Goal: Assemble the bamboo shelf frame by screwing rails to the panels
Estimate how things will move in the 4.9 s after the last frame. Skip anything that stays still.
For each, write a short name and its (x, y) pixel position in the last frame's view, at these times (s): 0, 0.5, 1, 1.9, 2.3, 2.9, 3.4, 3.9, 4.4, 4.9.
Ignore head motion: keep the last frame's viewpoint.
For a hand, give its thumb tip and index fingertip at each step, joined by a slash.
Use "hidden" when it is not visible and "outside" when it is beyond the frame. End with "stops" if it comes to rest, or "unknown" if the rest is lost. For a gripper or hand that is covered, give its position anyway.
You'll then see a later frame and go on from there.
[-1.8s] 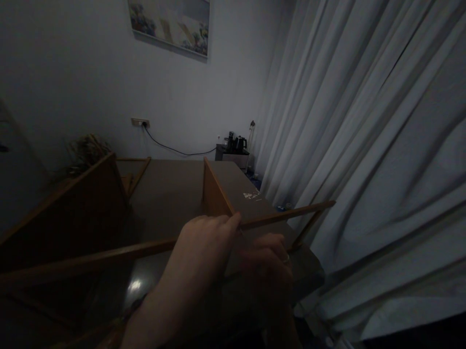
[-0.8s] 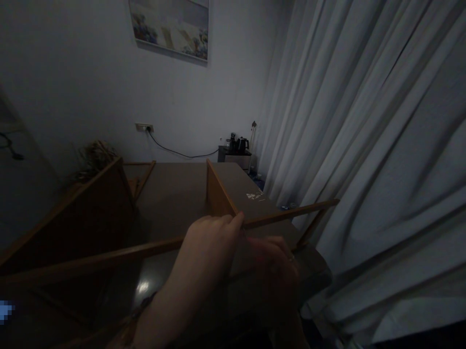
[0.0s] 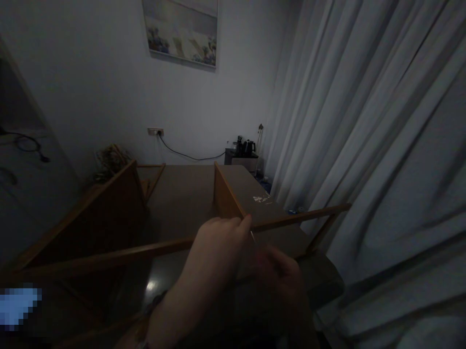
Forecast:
small red-handled screwdriver: (258, 252) (256, 247) (267, 243) (263, 256) (260, 252) (261, 249) (267, 248) (263, 252) (262, 250) (258, 250)
right hand: (256, 252)/(257, 272) (255, 265)/(251, 253) (267, 247)/(265, 238) (263, 249)/(265, 272) (261, 259)/(260, 252) (255, 257)/(258, 257) (271, 251)/(269, 248) (261, 249)/(260, 274) (261, 257)/(260, 250) (258, 264)/(258, 254)

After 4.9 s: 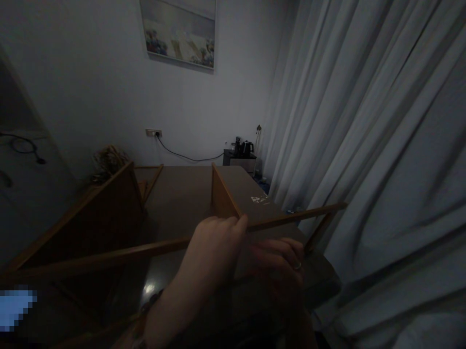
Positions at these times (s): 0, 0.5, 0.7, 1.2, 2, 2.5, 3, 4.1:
small red-handled screwdriver: (255, 249) (267, 247) (262, 252) (256, 247) (278, 246) (278, 252) hidden hidden
right hand: (255, 263)/(254, 253) (268, 247)/(261, 247) (263, 254)/(256, 251) (257, 255)/(250, 255) (280, 245)/(268, 245) (262, 244)/(272, 248) (252, 234)/(253, 240) (250, 230)/(257, 237)

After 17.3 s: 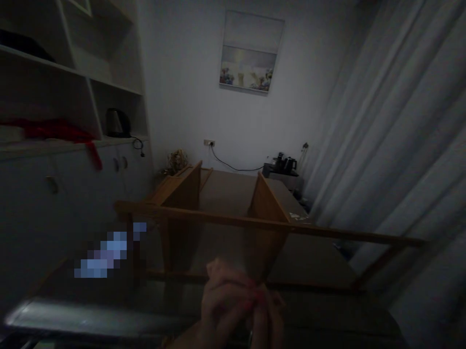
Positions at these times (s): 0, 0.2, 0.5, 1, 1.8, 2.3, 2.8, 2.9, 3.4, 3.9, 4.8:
small red-handled screwdriver: hidden hidden hidden hidden hidden hidden (322, 248) (325, 250) (328, 259) (331, 269) (320, 243)
left hand: (245, 301)/(255, 301) (288, 297)/(294, 299) (316, 263)/(321, 245) (288, 229)/(297, 223) (284, 232)/(296, 221) (285, 231)/(294, 221) (286, 232)/(295, 218) (286, 232)/(295, 218) (285, 233)/(296, 219) (290, 229)/(295, 221) (290, 230)/(295, 220)

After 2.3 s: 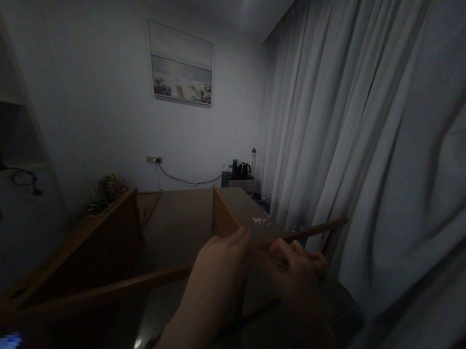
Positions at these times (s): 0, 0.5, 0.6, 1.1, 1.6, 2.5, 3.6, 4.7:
small red-handled screwdriver: hidden (280, 262) (283, 263) (286, 274) (291, 286) (276, 261) (263, 273) (264, 268)
right hand: (259, 249)/(269, 257) (260, 249)/(270, 258) (264, 251)/(272, 257) (259, 259)/(263, 254) (297, 281)/(284, 269) (282, 261)/(271, 261) (265, 278)/(254, 274) (271, 278)/(262, 268)

